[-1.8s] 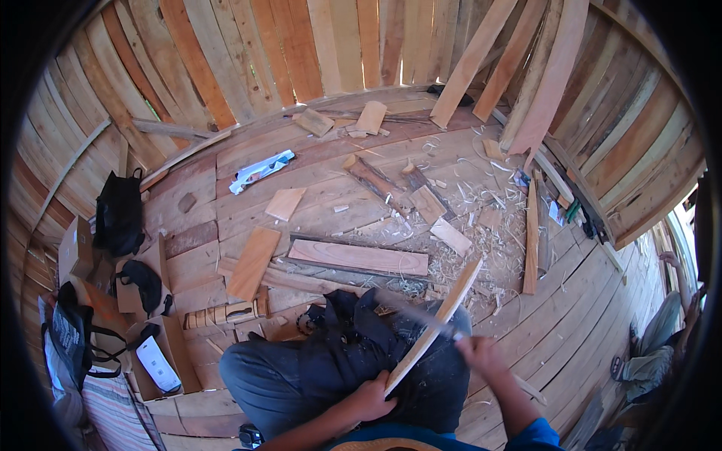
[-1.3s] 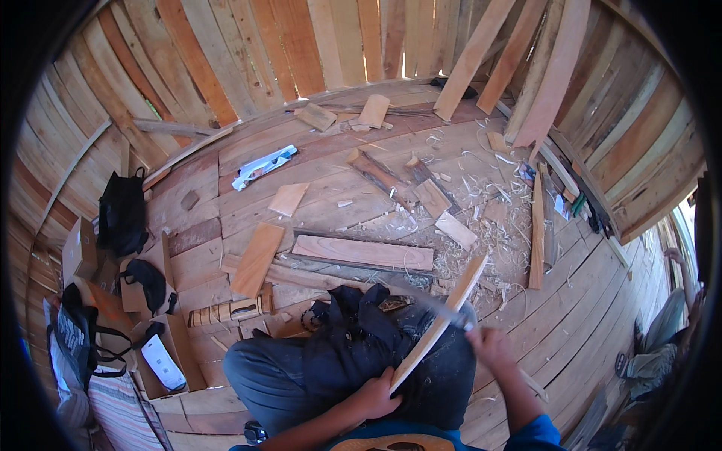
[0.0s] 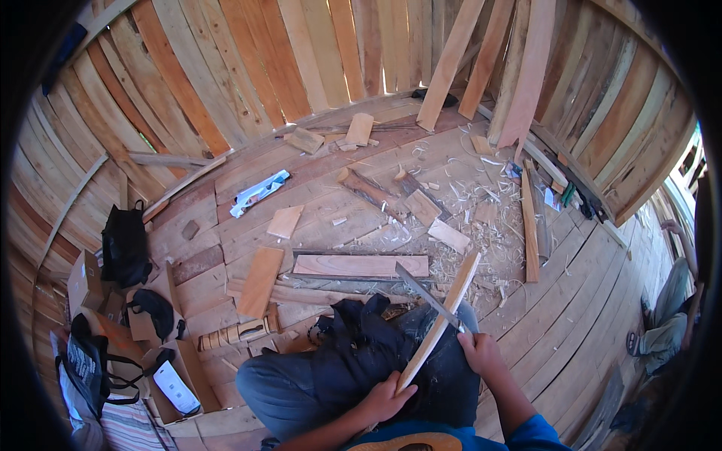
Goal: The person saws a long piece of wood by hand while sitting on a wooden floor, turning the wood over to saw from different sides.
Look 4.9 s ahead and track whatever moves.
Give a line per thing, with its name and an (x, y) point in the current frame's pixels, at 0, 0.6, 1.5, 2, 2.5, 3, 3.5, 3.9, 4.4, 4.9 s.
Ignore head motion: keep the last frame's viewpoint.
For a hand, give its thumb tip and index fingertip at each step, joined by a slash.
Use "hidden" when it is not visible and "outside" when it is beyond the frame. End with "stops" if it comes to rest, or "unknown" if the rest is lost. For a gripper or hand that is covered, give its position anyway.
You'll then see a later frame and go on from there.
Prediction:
hand saw with long wooden handle: (456, 322) (458, 351) (456, 340) (463, 330) (458, 331) (472, 319) (497, 313) (476, 323) (502, 308) (506, 299)
right hand: (460, 337)/(473, 348) (463, 361)/(482, 359) (467, 347)/(484, 353) (468, 341)/(483, 350) (464, 341)/(480, 349) (481, 331)/(494, 341) (495, 320)/(505, 336) (482, 334)/(492, 347) (501, 320)/(514, 335) (504, 311)/(514, 328)

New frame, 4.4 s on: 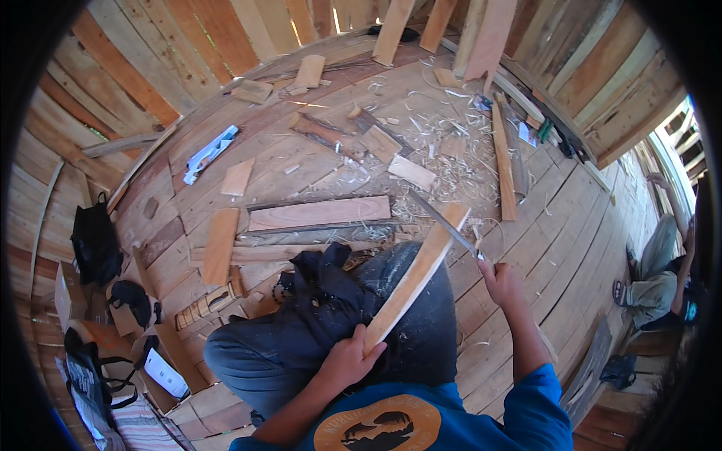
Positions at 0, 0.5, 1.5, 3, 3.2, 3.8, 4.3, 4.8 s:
hand saw with long wooden handle: (475, 253) (479, 242) (406, 309) (431, 281) (514, 239) (448, 288) (488, 248) (440, 263)
left hand: (382, 345)/(364, 338) (379, 345)/(361, 334) (378, 349)/(367, 338) (380, 346)/(370, 340) (378, 352)/(370, 346) (381, 342)/(381, 340) (385, 345)/(380, 343) (385, 341)/(382, 338)
right hand: (474, 267)/(490, 283) (477, 256)/(490, 275) (419, 319)/(439, 322) (438, 286)/(465, 286) (514, 244)/(527, 263) (447, 291)/(452, 301) (483, 259)/(498, 271) (445, 275)/(470, 275)

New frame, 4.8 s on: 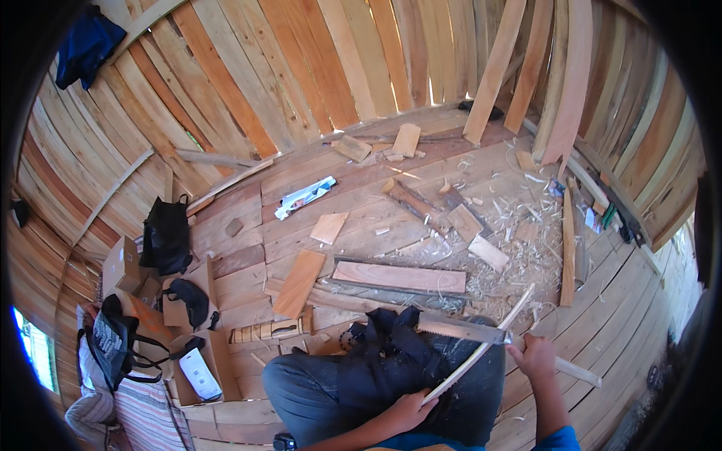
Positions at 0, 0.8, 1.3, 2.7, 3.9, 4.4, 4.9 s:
hand saw with long wooden handle: (502, 337) (496, 346) (488, 349) (463, 366) (470, 354) (464, 365) (459, 368)
left hand: (438, 399)/(435, 396) (437, 400)/(434, 395) (435, 399)/(433, 394) (435, 397)/(432, 387) (427, 399)/(425, 389) (425, 399)/(422, 392) (423, 401)/(419, 393)
right hand: (504, 348)/(525, 351) (501, 359)/(520, 362) (487, 364)/(508, 361) (471, 377)/(495, 371) (483, 361)/(499, 362) (477, 368)/(497, 367) (472, 372)/(491, 371)

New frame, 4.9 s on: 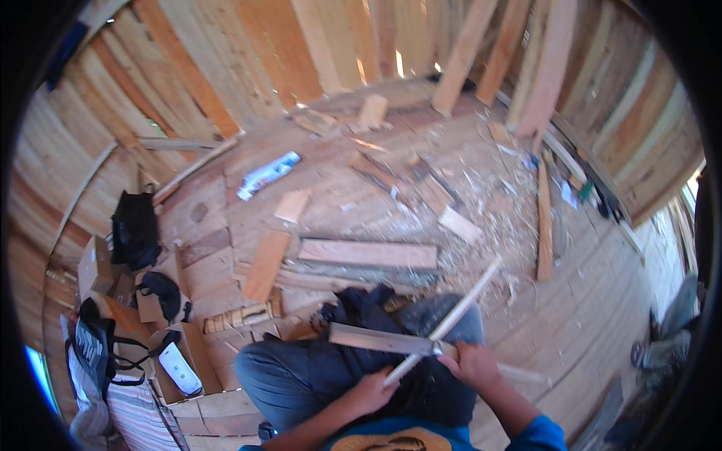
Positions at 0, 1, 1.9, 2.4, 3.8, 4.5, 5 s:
long pale wooden strip: (438, 333) (431, 328) (430, 320) (428, 321) (428, 320) (425, 322) (433, 324)
hand saw with long wooden handle: (433, 347) (451, 318) (474, 292) (481, 278) (480, 277) (489, 278) (470, 294)
right hand: (446, 351)/(467, 349) (450, 332)/(472, 334) (473, 302)/(493, 306) (479, 294)/(498, 302) (485, 290)/(502, 296) (489, 288)/(489, 301) (472, 303)/(490, 309)

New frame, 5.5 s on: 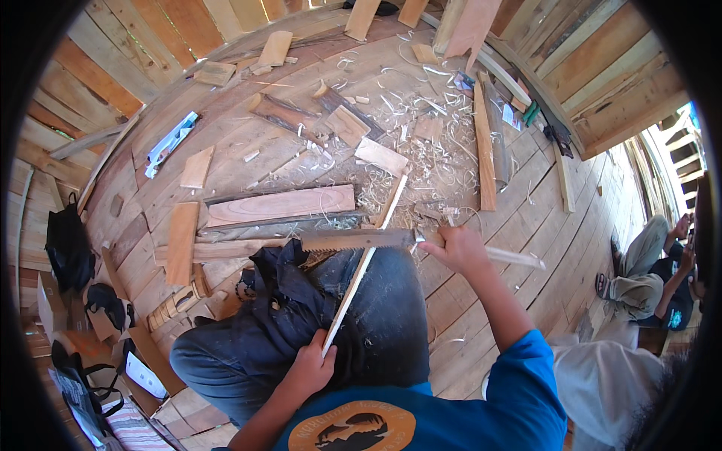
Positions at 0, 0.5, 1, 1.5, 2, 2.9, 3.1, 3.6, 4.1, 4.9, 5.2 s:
long pale wooden strip: (359, 275) (357, 275) (360, 273) (357, 272) (352, 278) (365, 285) (373, 285) stops
hand saw with long wooden handle: (414, 238) (412, 228) (407, 219) (399, 229) (441, 218) (388, 269) (473, 203) (382, 286) (384, 302) (431, 271) (381, 296)
left hand: (334, 347)/(328, 341) (333, 348)/(328, 340) (330, 350)/(327, 340) (329, 350)/(326, 341) (335, 352)/(329, 345) (355, 353)/(346, 349) (360, 356)/(349, 352) (346, 348)/(333, 347) stops
right hand: (417, 246)/(445, 245) (414, 240)/(441, 243) (408, 239)/(434, 241) (405, 233)/(431, 235) (444, 227)/(452, 240) (399, 273)/(426, 275) (470, 216)/(483, 235) (397, 300)/(400, 298) (393, 310)/(408, 317) (429, 287)/(448, 297) (389, 309)/(407, 316)

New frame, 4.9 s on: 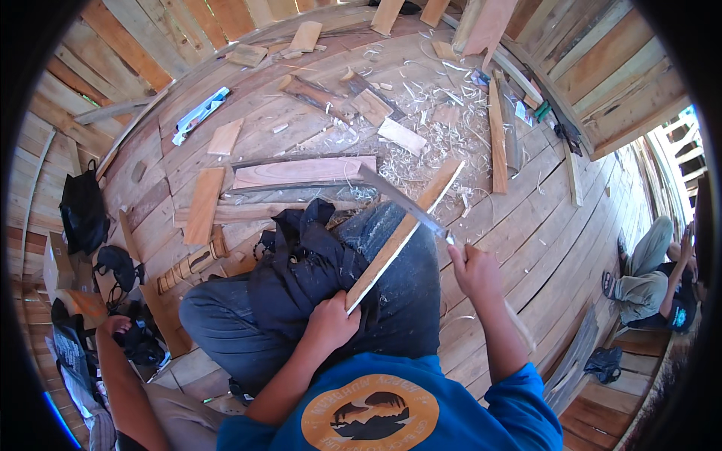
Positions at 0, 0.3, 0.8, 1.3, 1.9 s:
hand saw with long wooden handle: (447, 236) (400, 254) (424, 240) (424, 240) (435, 221)
right hand: (445, 250)/(462, 264) (407, 266)/(422, 278) (432, 247)/(427, 277) (432, 251)/(435, 257) (435, 242)/(446, 249)

